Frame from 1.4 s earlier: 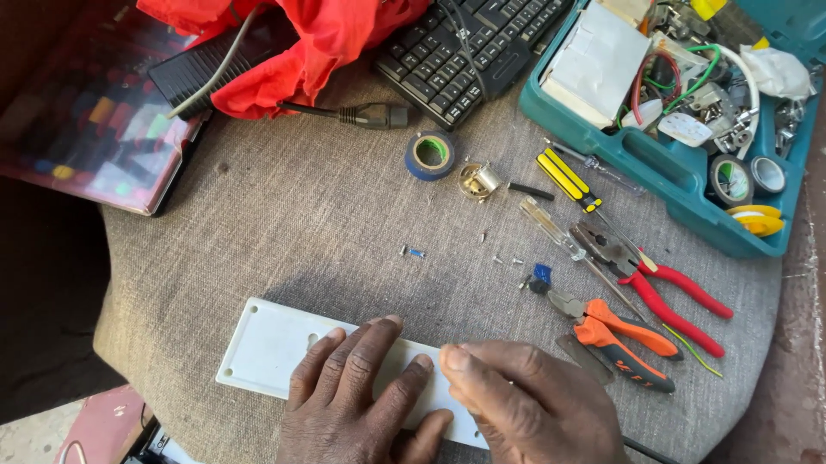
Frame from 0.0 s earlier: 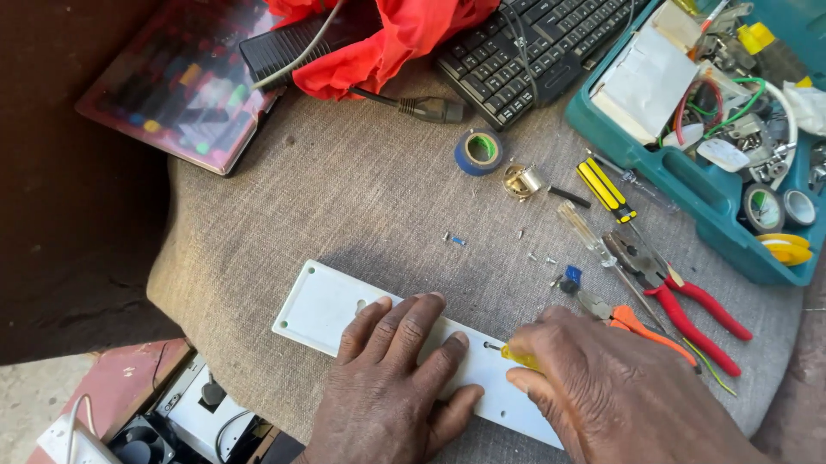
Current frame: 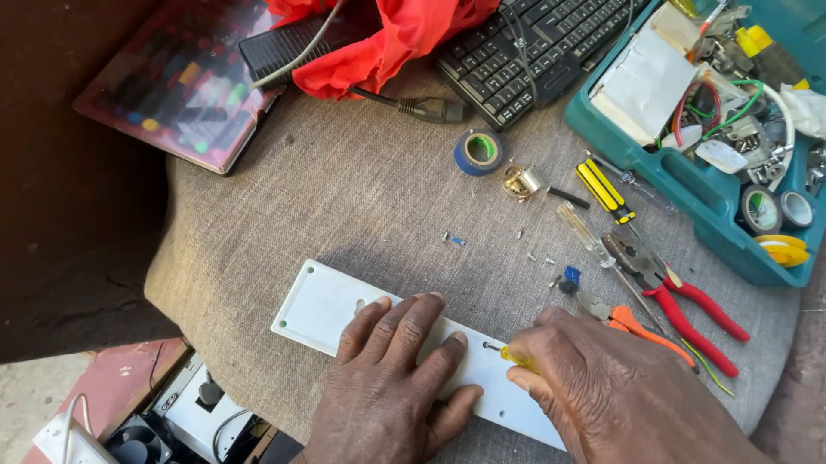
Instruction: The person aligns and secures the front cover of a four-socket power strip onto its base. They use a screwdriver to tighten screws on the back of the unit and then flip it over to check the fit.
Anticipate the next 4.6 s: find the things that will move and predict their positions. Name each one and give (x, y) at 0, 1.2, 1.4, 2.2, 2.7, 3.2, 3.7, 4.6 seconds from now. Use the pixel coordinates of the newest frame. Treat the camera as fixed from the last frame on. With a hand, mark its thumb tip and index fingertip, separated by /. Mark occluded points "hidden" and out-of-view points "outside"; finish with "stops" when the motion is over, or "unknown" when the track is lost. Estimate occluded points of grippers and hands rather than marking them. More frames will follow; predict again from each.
white power strip base: (426, 354) (433, 354) (432, 352) (434, 356) (434, 354) (435, 355) (439, 357) (449, 358)
yellow screwdriver with red cap: (515, 353) (520, 351) (520, 353) hidden hidden (536, 342) (521, 355) (456, 256)
left hand: (481, 385)/(457, 349) (482, 389)/(458, 352) (483, 388)/(458, 351) (482, 388)/(459, 353) (483, 389)/(460, 347) (485, 390)/(460, 352) (484, 386)/(463, 352) (478, 403)/(437, 333)
right hand: (517, 376)/(518, 355) (515, 362)/(569, 347) (529, 369)/(543, 363) (490, 357)/(536, 341) (488, 352)/(542, 336) (494, 356)/(546, 331) (484, 371)/(510, 351) (452, 244)/(454, 242)

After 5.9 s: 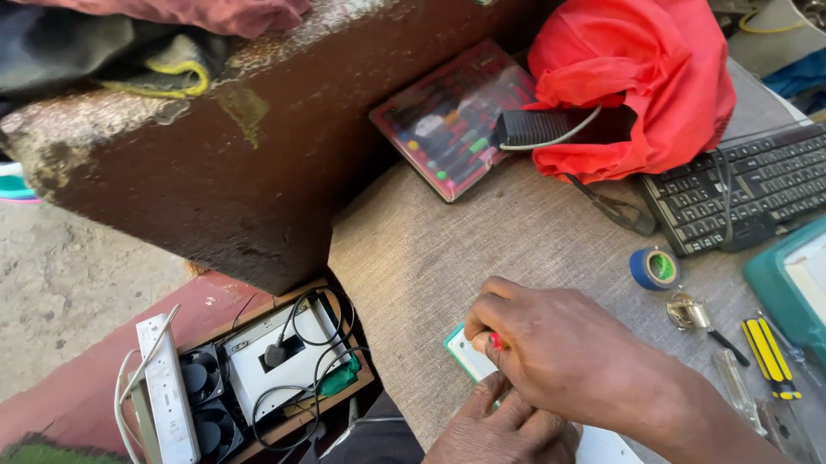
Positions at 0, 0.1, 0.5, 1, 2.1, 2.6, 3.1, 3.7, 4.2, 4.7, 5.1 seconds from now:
white power strip base: (561, 419) (560, 411) (539, 386) hidden (582, 425) (567, 429) (564, 430) (554, 431) (560, 434) (550, 434) (553, 435)
teal four-socket front cover: (452, 338) (463, 326) (463, 321) hidden hidden hidden hidden hidden hidden hidden hidden
yellow screwdriver with red cap: (497, 342) (524, 328) (641, 353) hidden outside outside outside outside outside outside outside
left hand: (552, 443)/(574, 426) (554, 425)/(569, 418) (544, 396)/(549, 400) unknown
right hand: (483, 343)/(484, 344) (505, 337)/(502, 334) (604, 346)/(597, 333) (645, 382)/(638, 370) outside/(653, 444) outside outside outside outside outside outside

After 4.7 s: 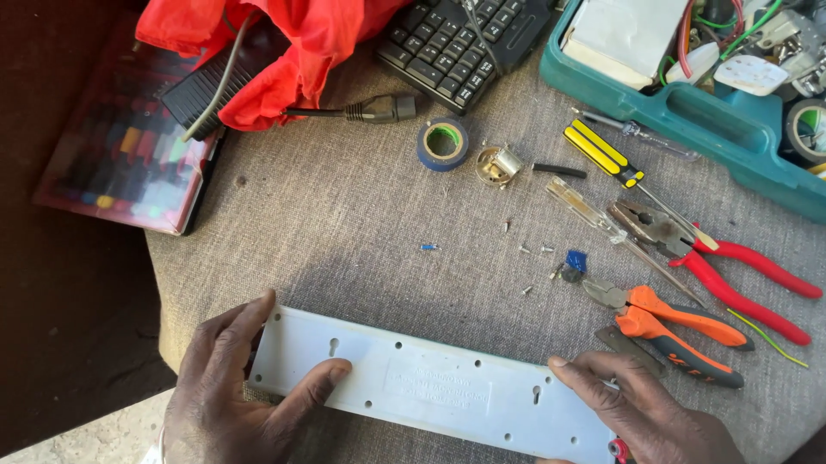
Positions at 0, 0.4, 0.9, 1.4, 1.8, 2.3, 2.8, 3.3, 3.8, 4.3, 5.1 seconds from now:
white power strip base: (432, 387) (434, 386) (437, 385) (435, 392) (443, 371) (438, 359) (436, 365) (448, 365) (455, 374) (438, 344) (436, 344)
teal four-socket front cover: hidden hidden hidden hidden (416, 384) (398, 358) (398, 353) (400, 347) (390, 349) (341, 262) (352, 241)
yellow screwdriver with red cap: (619, 449) (621, 445) (619, 442) outside (631, 430) (622, 346) (600, 349) (604, 378) (604, 378) (607, 377) (606, 384)
left hand: (341, 365)/(268, 292) (346, 424)/(278, 295) (329, 415)/(306, 309) (312, 429)/(311, 349) (309, 398)/(303, 328) (328, 322)/(293, 327) (333, 300)/(302, 296) (375, 407)/(393, 315) (361, 416)/(381, 313) (315, 320)/(325, 220) (333, 290)/(341, 205)
right hand: outside/(560, 361) outside/(562, 358) outside/(553, 366) outside/(554, 392) (560, 429)/(559, 373) (560, 373)/(536, 336) (548, 361)/(528, 313) (541, 419)/(541, 307) (541, 421)/(551, 305) (541, 413)/(544, 304) (542, 411)/(545, 304)

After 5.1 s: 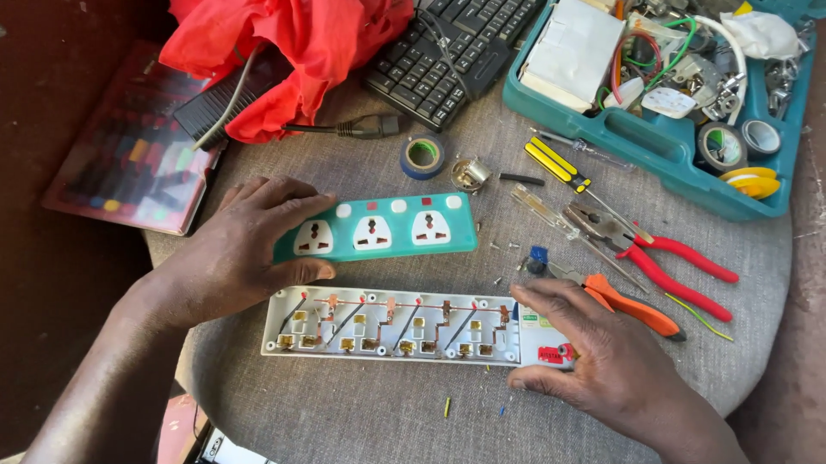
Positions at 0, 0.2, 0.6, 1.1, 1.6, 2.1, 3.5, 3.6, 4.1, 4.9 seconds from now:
yellow screwdriver with red cap: (567, 352) (568, 353) (569, 355) (570, 356) (569, 354) (599, 341) (660, 335) (644, 331) (597, 337) (665, 341)
left hand: (329, 273)/(335, 201) (330, 276)/(336, 203) (334, 271)/(340, 198) (337, 267)/(341, 196) (337, 272)/(337, 197) (362, 321)/(361, 290) (472, 380)/(475, 374) (477, 371)/(483, 361) (487, 371)/(486, 356) (512, 313)/(497, 324)
right hand: (514, 381)/(514, 288) (514, 383)/(515, 288) (515, 384)/(516, 290) (517, 387)/(516, 292) (513, 383)/(515, 289) (554, 322)/(537, 291) (725, 323)/(651, 308) (688, 313)/(641, 314) (582, 343)/(584, 326) (647, 329)/(657, 317)

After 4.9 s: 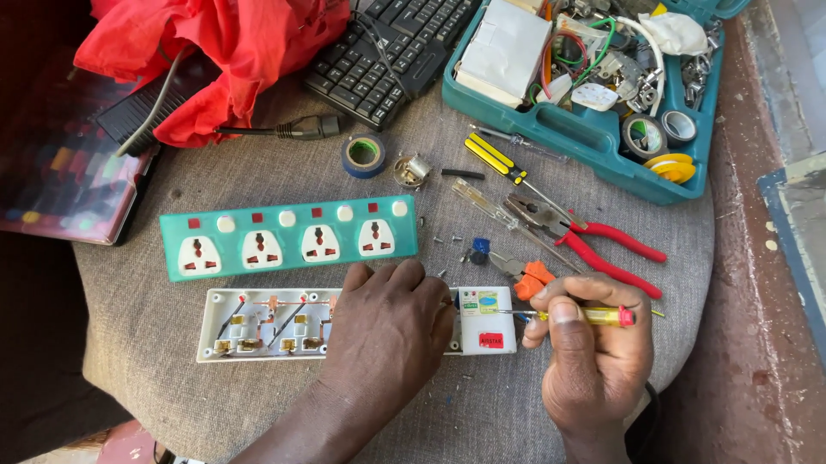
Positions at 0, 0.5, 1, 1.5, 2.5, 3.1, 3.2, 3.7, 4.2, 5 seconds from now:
white power strip base: (357, 324) (359, 322) (360, 321) (351, 321) (348, 322) (345, 320) (345, 322) (340, 326) (340, 326) (333, 329)
yellow screwdriver with red cap: (581, 314) (572, 309) (547, 290) (499, 293) (496, 284) (492, 283) (507, 278) (479, 303) (487, 311) (468, 269)
small copper switch contact: hidden hidden hidden hidden hidden hidden hidden (432, 320) (433, 327) (450, 310)
left hand: (447, 300)/(433, 312) (453, 306)/(437, 313) (421, 305)/(412, 313) (410, 361)/(400, 346) (413, 357)/(404, 338) (411, 355)/(398, 339) (406, 355)/(398, 341) (415, 336)/(408, 341) (410, 334)/(424, 328) (380, 352)/(375, 333)
right hand: (565, 304)/(574, 292) (546, 304)/(555, 291) (531, 292)/(543, 259) (480, 298)/(482, 278) (483, 285)/(489, 270) (477, 287)/(479, 275) (492, 281)/(497, 267) (440, 319)/(423, 319) (428, 336)/(429, 320) (438, 292)/(436, 300)

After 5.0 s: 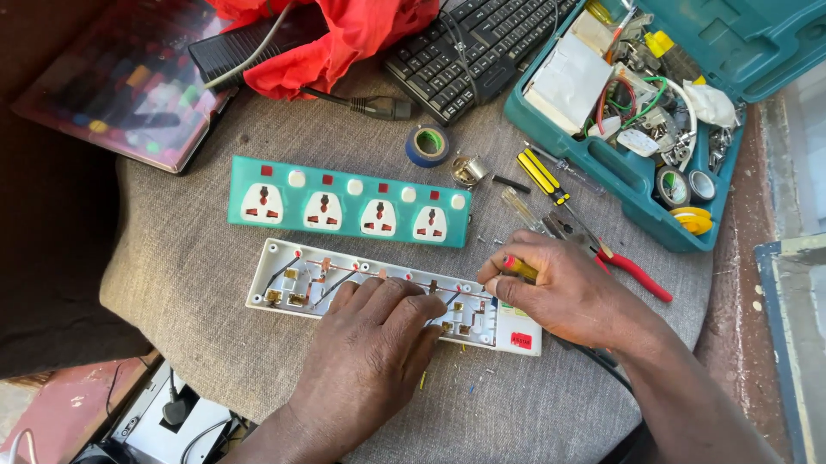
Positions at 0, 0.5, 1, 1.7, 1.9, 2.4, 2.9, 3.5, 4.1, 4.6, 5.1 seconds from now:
white power strip base: (398, 298) (387, 295) (384, 295) (385, 295) (385, 296) (384, 296) (381, 296) (378, 294) stops
yellow screwdriver with red cap: (521, 268) (518, 274) (522, 274) (526, 280) (514, 284) (511, 279) (499, 283) (498, 281) (500, 281) (497, 277) (499, 267)
left hand: (441, 327)/(439, 308) (432, 321)/(431, 306) (435, 325)/(430, 313) (437, 324)/(433, 319) (437, 325)/(433, 316) (432, 322)/(432, 301) (432, 321)/(430, 298) (428, 321)/(427, 299) stops

